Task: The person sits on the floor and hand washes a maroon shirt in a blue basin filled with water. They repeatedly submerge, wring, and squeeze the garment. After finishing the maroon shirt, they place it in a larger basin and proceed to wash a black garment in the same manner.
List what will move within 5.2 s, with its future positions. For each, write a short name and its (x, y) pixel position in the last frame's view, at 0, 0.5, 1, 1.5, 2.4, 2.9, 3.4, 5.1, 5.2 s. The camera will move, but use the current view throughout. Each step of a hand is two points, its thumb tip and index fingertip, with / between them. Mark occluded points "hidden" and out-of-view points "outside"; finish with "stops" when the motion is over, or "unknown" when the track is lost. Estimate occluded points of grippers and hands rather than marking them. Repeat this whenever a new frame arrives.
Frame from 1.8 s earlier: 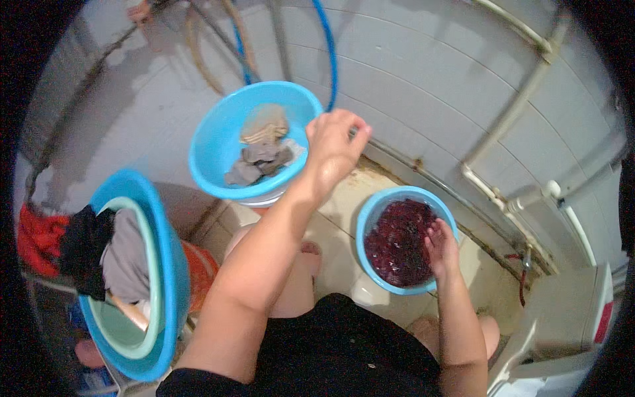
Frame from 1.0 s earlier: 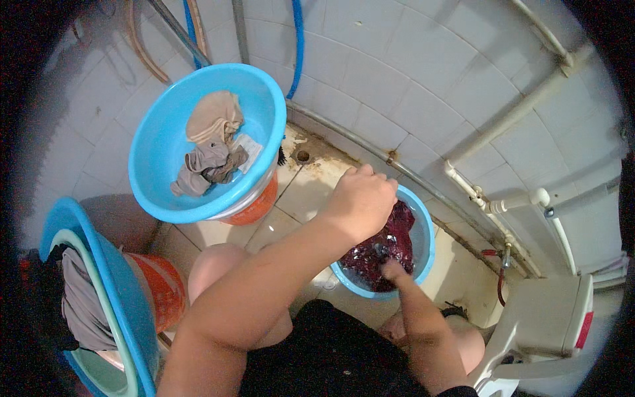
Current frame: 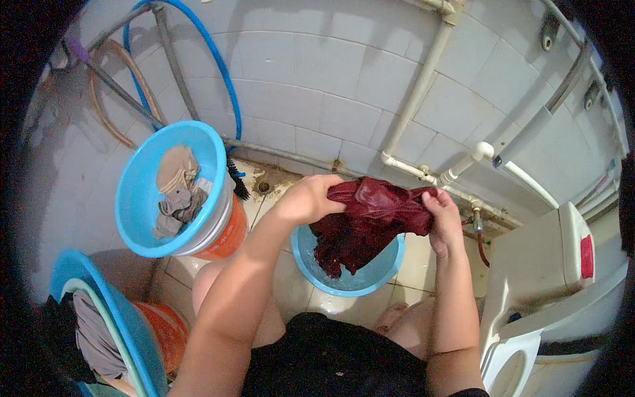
maroon shirt: (367, 220) (373, 211) (381, 225) (401, 241) (383, 228) (359, 198) (325, 182) (368, 204) (371, 204)
left hand: (342, 205)/(344, 192) (318, 189)/(326, 172) (307, 192)/(317, 181) (366, 255)/(372, 230) (350, 176)/(351, 143) (354, 166)/(369, 153) (311, 154)/(329, 144) (378, 153)/(371, 124) (380, 151)/(371, 120)
right hand: (426, 191)/(425, 189) (450, 183)/(449, 185) (468, 190)/(467, 186) (477, 206)/(465, 201) (447, 190)/(438, 181) (395, 233)/(400, 200) (374, 241)/(375, 238) (398, 218)/(396, 205) (406, 214)/(404, 200)

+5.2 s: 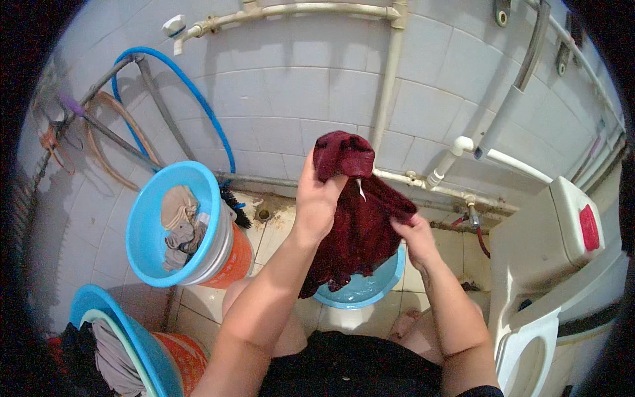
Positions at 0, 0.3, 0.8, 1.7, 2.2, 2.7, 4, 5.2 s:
maroon shirt: (352, 218) (370, 203) (369, 230) (374, 234) (372, 236) (369, 234) (383, 244) (370, 242)
left hand: (346, 168)/(335, 141) (351, 156)/(344, 149) (347, 171)/(338, 159) (337, 207)/(333, 197) (323, 201)/(330, 192) (318, 192)/(327, 188) (352, 239)/(353, 231) (344, 219)/(340, 218)
right hand: (391, 222)/(389, 209) (431, 207)/(431, 187) (427, 210)/(419, 196) (437, 197)/(440, 191) (435, 194)/(433, 187) (438, 194)/(433, 187) (433, 195)/(427, 197) (426, 199)/(422, 201)

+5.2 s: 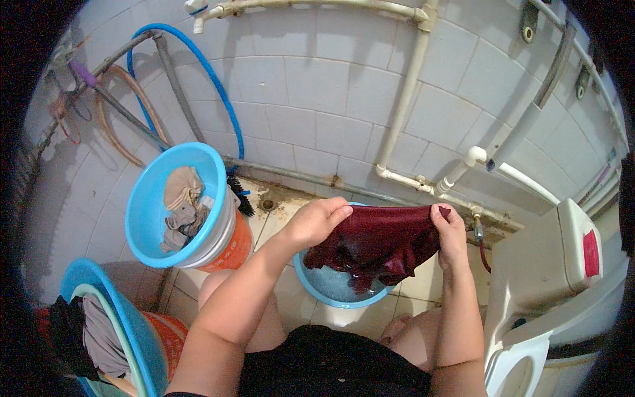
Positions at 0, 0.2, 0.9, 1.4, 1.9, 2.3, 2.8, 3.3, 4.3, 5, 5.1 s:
maroon shirt: (375, 243) (381, 246) (389, 239) (372, 219) (369, 219) (365, 216) (360, 217) (365, 226) (377, 244) (389, 244) (390, 244)
left hand: (352, 217)/(347, 215) (361, 232)/(357, 227) (334, 222)/(335, 213) (304, 162)/(301, 160) (296, 160)/(302, 160) (290, 162)/(296, 158) (276, 160)/(278, 154) (301, 166)/(302, 160) (348, 232)/(346, 223) (344, 214)/(349, 215) (344, 217)/(348, 217)
right hand: (436, 205)/(431, 207) (447, 200)/(441, 201) (481, 197)/(472, 199) (460, 197)/(453, 195) (449, 200)/(444, 198) (445, 201)/(441, 196) (440, 202)/(435, 198) (445, 198)/(439, 197) (419, 210)/(418, 211) (443, 202)/(440, 203) (447, 202)/(443, 203)

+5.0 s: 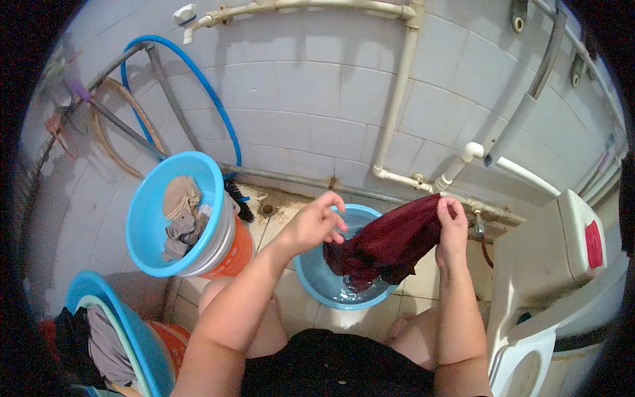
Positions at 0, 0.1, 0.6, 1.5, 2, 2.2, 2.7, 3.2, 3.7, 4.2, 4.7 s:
maroon shirt: (387, 244) (388, 244) (384, 243) (377, 234) (369, 235) stops
left hand: (340, 216)/(345, 217) (340, 219)/(344, 219) (355, 233)/(360, 212) (328, 200)/(332, 192) (331, 205)/(340, 200) (340, 209)/(349, 204) (339, 202)/(351, 201) (338, 201)/(342, 200) (346, 219)/(354, 217) (336, 206)/(340, 206) (340, 203)/(347, 202)
right hand: (440, 199)/(437, 200) (444, 198)/(440, 200) (432, 206)/(431, 207) (430, 218)/(431, 205) (422, 205)/(417, 202) (419, 206)/(415, 202) (425, 205)/(420, 201) (422, 206)/(420, 208) (431, 203)/(427, 207) stops

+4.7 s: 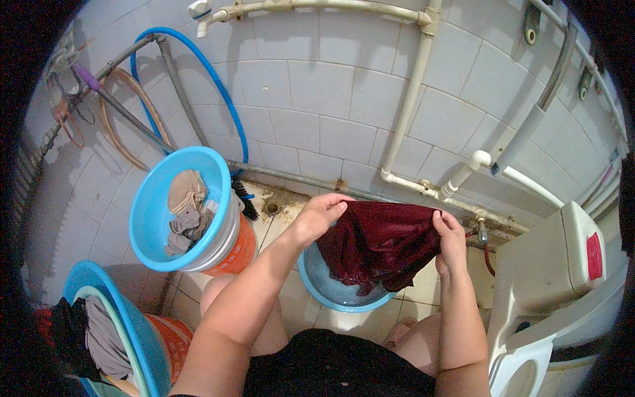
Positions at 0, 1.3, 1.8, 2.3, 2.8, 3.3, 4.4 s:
maroon shirt: (378, 243) (380, 243) (378, 247) (375, 247) (375, 247) (373, 248) (371, 254)
left hand: (349, 205)/(356, 204) (342, 196)/(349, 201) (354, 205)/(356, 205) (352, 210)/(356, 207) (355, 210)/(356, 210) (354, 209)/(351, 213) (367, 218)/(368, 218)
right hand: (437, 212)/(431, 211) (433, 210)/(427, 219) (430, 212)/(423, 215) (416, 216)/(415, 221) (408, 221)/(408, 216) (409, 221)/(408, 223) (390, 231)/(396, 232)

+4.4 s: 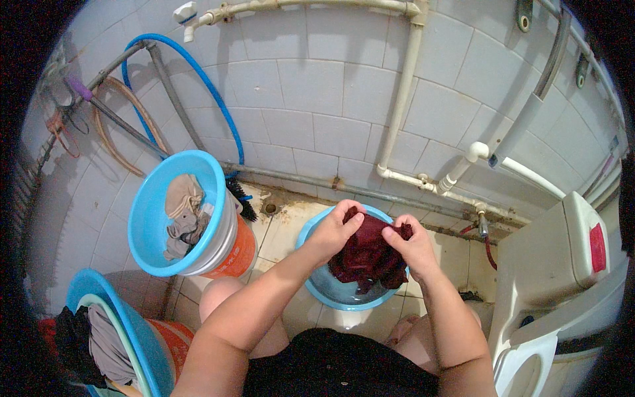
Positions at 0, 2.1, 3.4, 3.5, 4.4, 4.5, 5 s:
maroon shirt: (368, 252) (369, 257) (368, 259) (368, 258) (368, 259) (371, 262) (361, 237)
left hand: (364, 215)/(364, 215) (366, 230)/(371, 226) (371, 231)/(373, 225) (373, 233)/(376, 228) (369, 224)/(367, 216) (380, 240)/(375, 227) (305, 181)/(311, 179)
right hand: (387, 228)/(394, 229) (387, 230)/(387, 226) (384, 228)/(386, 229) (386, 227)/(388, 229) (381, 233)/(384, 231) (381, 233)/(384, 232) (411, 219)/(412, 212)

